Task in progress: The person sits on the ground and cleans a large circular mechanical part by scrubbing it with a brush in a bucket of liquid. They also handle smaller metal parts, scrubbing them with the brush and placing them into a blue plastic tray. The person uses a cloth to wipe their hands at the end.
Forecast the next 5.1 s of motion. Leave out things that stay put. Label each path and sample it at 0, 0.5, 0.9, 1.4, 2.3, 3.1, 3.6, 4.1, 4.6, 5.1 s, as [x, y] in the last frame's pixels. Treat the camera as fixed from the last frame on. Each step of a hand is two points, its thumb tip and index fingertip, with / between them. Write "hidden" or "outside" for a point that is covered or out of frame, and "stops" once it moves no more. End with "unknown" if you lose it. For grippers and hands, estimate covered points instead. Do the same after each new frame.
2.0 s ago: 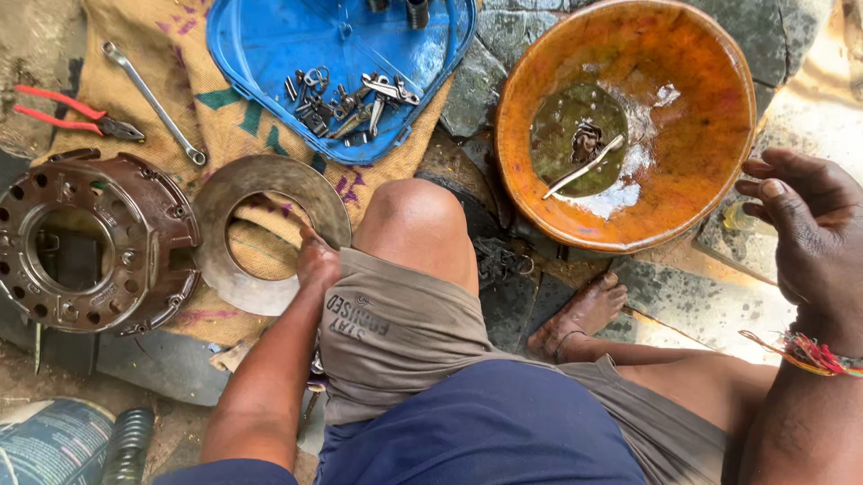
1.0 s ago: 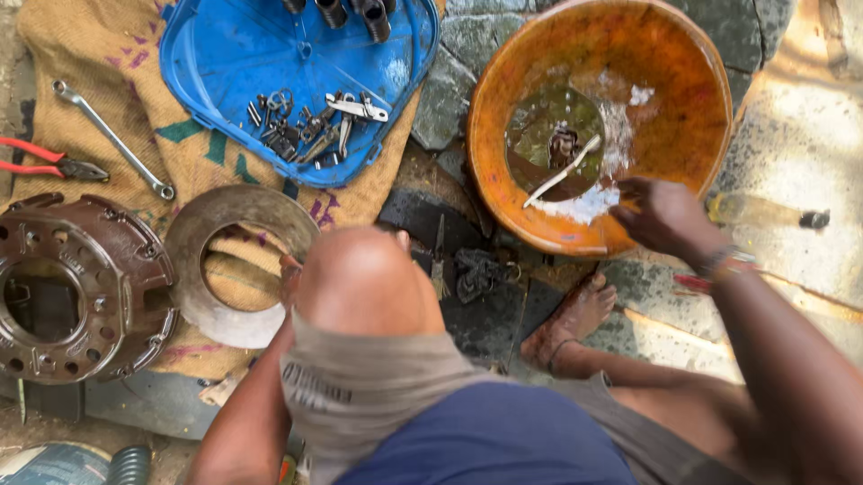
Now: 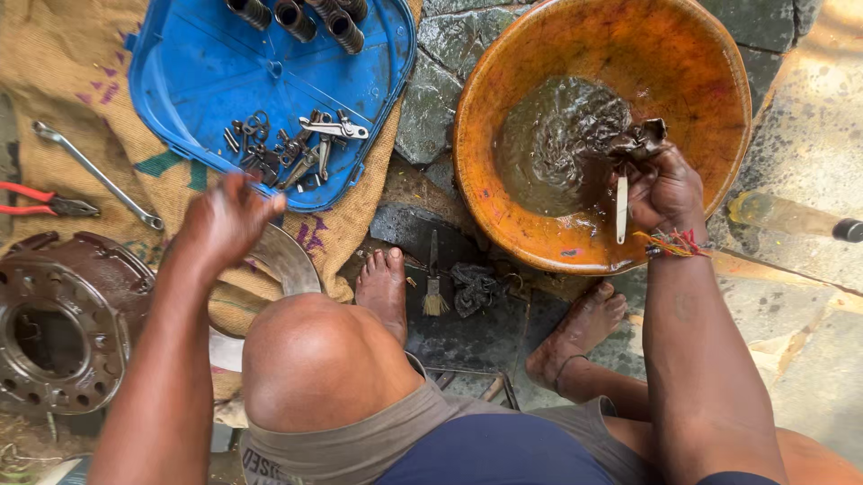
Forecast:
ring-shaped metal pressure plate: [245, 294] [245, 294] [245, 294] [245, 294] [245, 294] [245, 294] [247, 313] [243, 307] [230, 300] [209, 314]
cream toothbrush: [623, 195] [615, 211] [598, 215] [598, 202] [598, 211] [579, 276] [569, 244] [576, 233] [573, 243] [586, 267]
small dark oily rag: [638, 143] [606, 161] [596, 152] [598, 147] [615, 150] [599, 182] [587, 195] [581, 188] [590, 199] [599, 227]
orange plastic basin: [601, 132] [601, 132] [564, 132] [545, 128] [561, 115] [538, 151] stops
left hand: [284, 202]/[254, 189] [466, 115]/[423, 84] [454, 121]/[435, 99] [434, 132]/[412, 107] [468, 79]/[429, 39] [139, 428]/[126, 413] [321, 331]/[291, 316] [322, 312]/[303, 308] [303, 309]/[280, 302] [238, 309]/[245, 330]
right hand: [653, 145]/[644, 140] [609, 161]/[625, 153] [594, 161]/[600, 141] [613, 142]/[603, 122] [615, 127]/[610, 116] [583, 156]/[587, 152] [590, 176]/[592, 153] [586, 175]/[593, 170] [604, 176]/[599, 180] [605, 198]/[592, 211]

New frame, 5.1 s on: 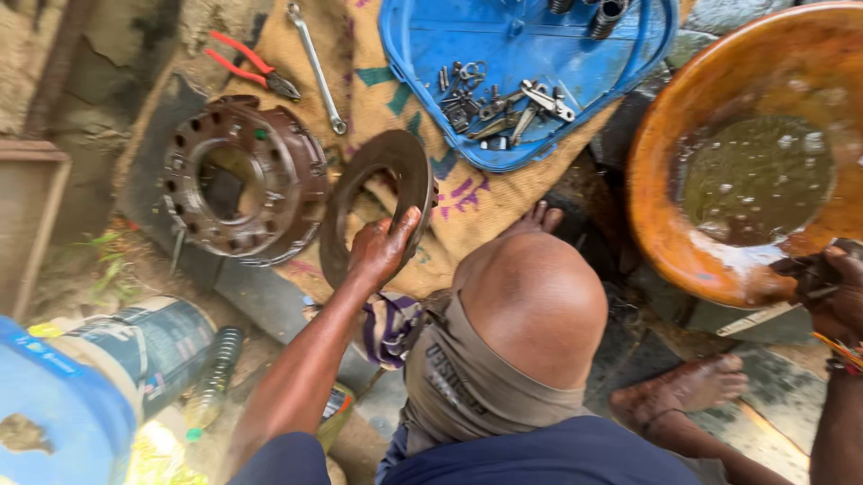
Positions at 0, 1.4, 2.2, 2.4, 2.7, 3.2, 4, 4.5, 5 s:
ring-shaped metal pressure plate: [378, 213] [635, 177] [735, 201] [737, 192] [692, 173] [647, 172] [657, 167] [678, 163] [690, 169]
cream toothbrush: [775, 313] hidden [771, 222] [773, 199] [781, 226] [767, 224] [754, 221] [734, 242] [813, 256]
small dark oily rag: [817, 272] [784, 197] outside outside outside [779, 214] [769, 210] [807, 200] [861, 213]
left hand: [415, 213]/[401, 240] [765, 197]/[717, 228] [835, 156]/[810, 215] outside/[815, 195] [761, 75]/[746, 129] [620, 104]/[602, 102] [683, 99]/[640, 108] outside [762, 295]/[765, 252]
right hand: [828, 246]/[800, 257] [830, 187]/[790, 164] outside outside outside [732, 213]/[788, 215] [726, 215]/[770, 216] [798, 205]/[797, 190] outside

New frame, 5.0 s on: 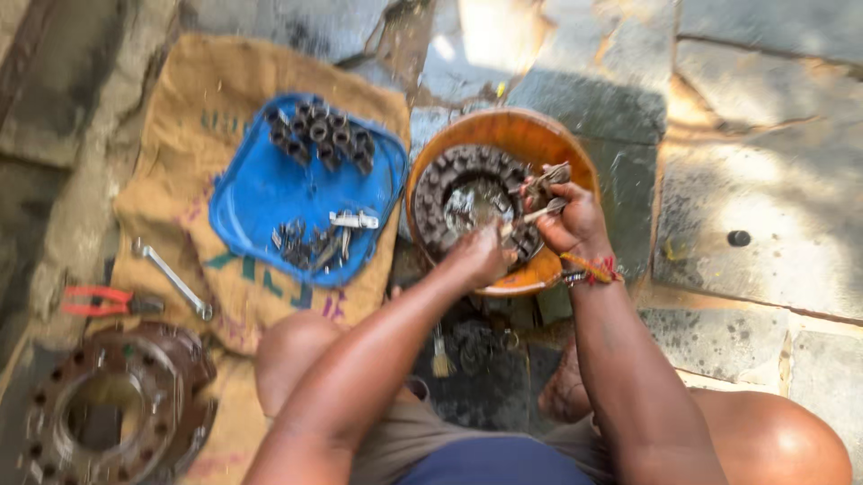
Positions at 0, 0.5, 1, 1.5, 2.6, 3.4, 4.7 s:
cream toothbrush: [533, 216] [453, 143] [456, 109] [456, 117] [466, 174] [511, 151] [497, 157]
small dark oily rag: [546, 179] [488, 205] [474, 193] [495, 170] [468, 196] [491, 155] [491, 95]
left hand: [509, 253]/[500, 227] [439, 175]/[429, 176] [440, 139]/[428, 140] [440, 147]/[428, 149] [465, 198]/[463, 189] [485, 160]/[484, 147] [492, 104]/[491, 74]
right hand: [556, 182]/[546, 167] [491, 206]/[496, 203] [478, 202]/[466, 200] [493, 178]/[495, 169] [465, 188]/[456, 184] [523, 172]/[515, 157] [500, 171]/[490, 160]

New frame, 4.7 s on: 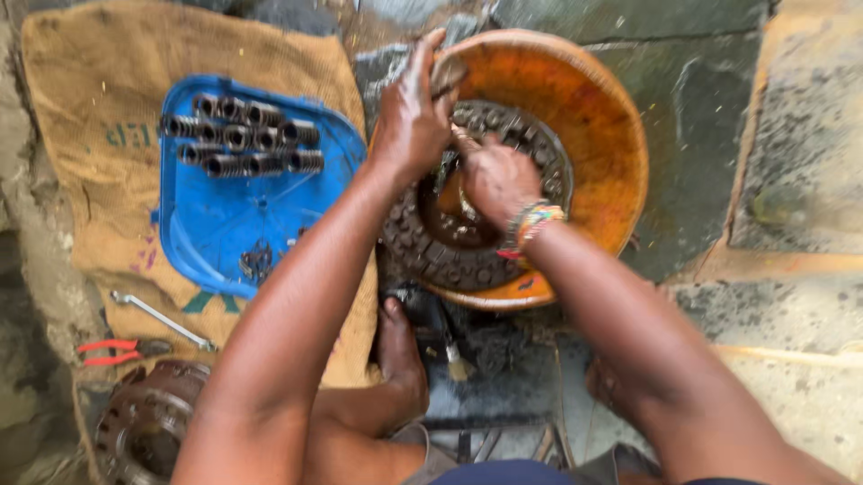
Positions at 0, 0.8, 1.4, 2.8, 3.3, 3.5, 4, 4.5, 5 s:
ring-shaped metal pressure plate: [475, 195] [475, 195] [475, 195] [492, 196] [491, 198] [495, 193] [492, 203] stops
cream toothbrush: [472, 148] [458, 170] [454, 169] [441, 152] [464, 174] [440, 143] [463, 173] [454, 145] [455, 126]
small dark oily rag: [446, 78] [441, 85] [403, 200] hidden hidden hidden hidden hidden hidden
left hand: [451, 93]/[441, 39] [454, 67]/[449, 76] [415, 202]/[424, 179] [438, 248]/[386, 163] [443, 245]/[385, 160] [443, 247]/[389, 159] [444, 250]/[386, 168] [446, 251]/[384, 167] [444, 244]/[388, 161]
right hand: [478, 172]/[462, 151] [460, 194]/[449, 173] [460, 205]/[456, 189] [462, 178]/[438, 159] [488, 194]/[454, 169] [468, 180]/[448, 152] [475, 193]/[457, 160] [475, 179]/[457, 152] [491, 114]/[489, 111]

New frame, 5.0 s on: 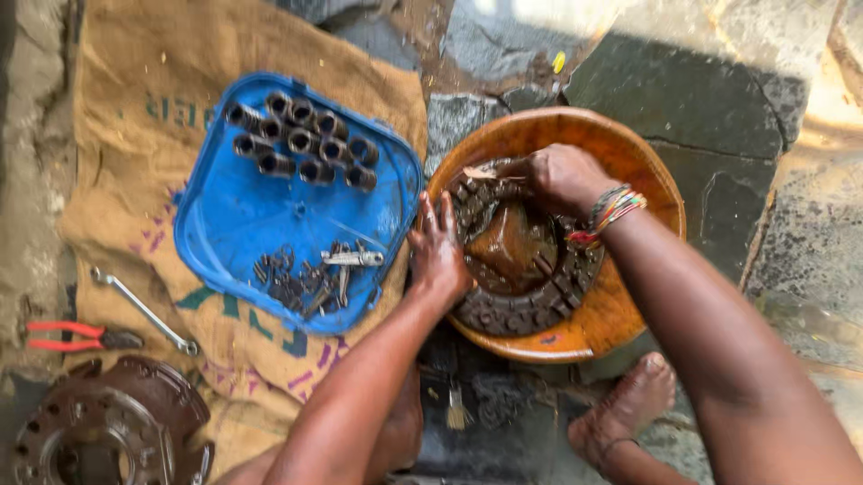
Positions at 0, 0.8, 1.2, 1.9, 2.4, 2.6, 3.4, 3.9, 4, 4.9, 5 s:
cream toothbrush: [502, 172] [508, 166] [539, 165] [527, 216] [528, 200] [523, 200] [533, 193] [559, 211] [525, 195] [480, 236] [503, 214]
left hand: [475, 278]/[437, 193] [464, 279]/[433, 191] [466, 274]/[436, 188] [465, 267]/[435, 189] [478, 274]/[437, 185] [471, 275]/[434, 184] [474, 279]/[436, 189] [472, 279]/[434, 193] [470, 280]/[434, 192] [460, 270]/[441, 186] [461, 278]/[436, 189]
right hand: [539, 168]/[535, 165] [537, 155]/[535, 160] [573, 164]/[542, 166] [524, 227]/[528, 199] [524, 231]/[522, 205] [504, 246]/[520, 213] [557, 205]/[527, 184] [559, 237]/[545, 205] [535, 229]/[527, 199] [488, 252]/[474, 234] [493, 224]/[496, 224]

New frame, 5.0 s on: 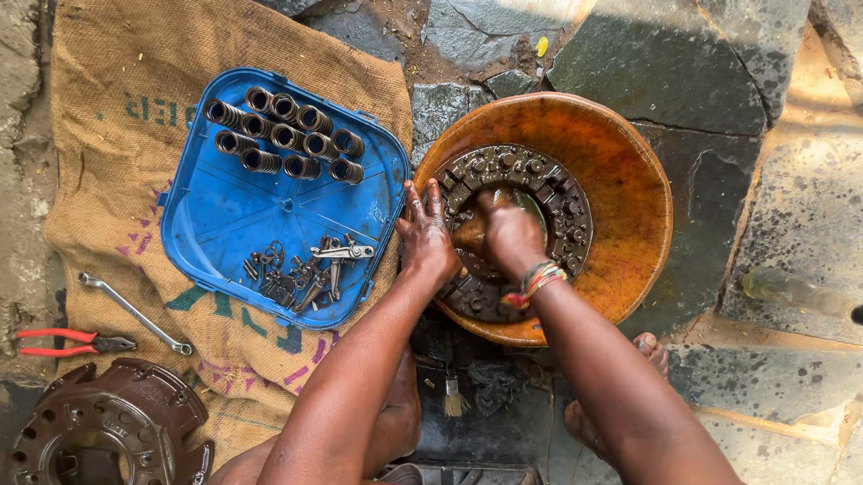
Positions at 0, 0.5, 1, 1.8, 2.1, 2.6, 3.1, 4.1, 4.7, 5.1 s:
cream toothbrush: [495, 202] [473, 172] [493, 212] [482, 169] [484, 210] [497, 194] [489, 202] [544, 184] [523, 190] [534, 174]
right hand: [485, 213]/[488, 212] [490, 196]/[466, 171] [487, 249]/[485, 208] [477, 223]/[478, 169] [491, 237]/[478, 206] [481, 240]/[503, 222] [494, 226]/[496, 227] [556, 205]/[556, 200] [527, 203]/[523, 176] [538, 197]/[530, 179]

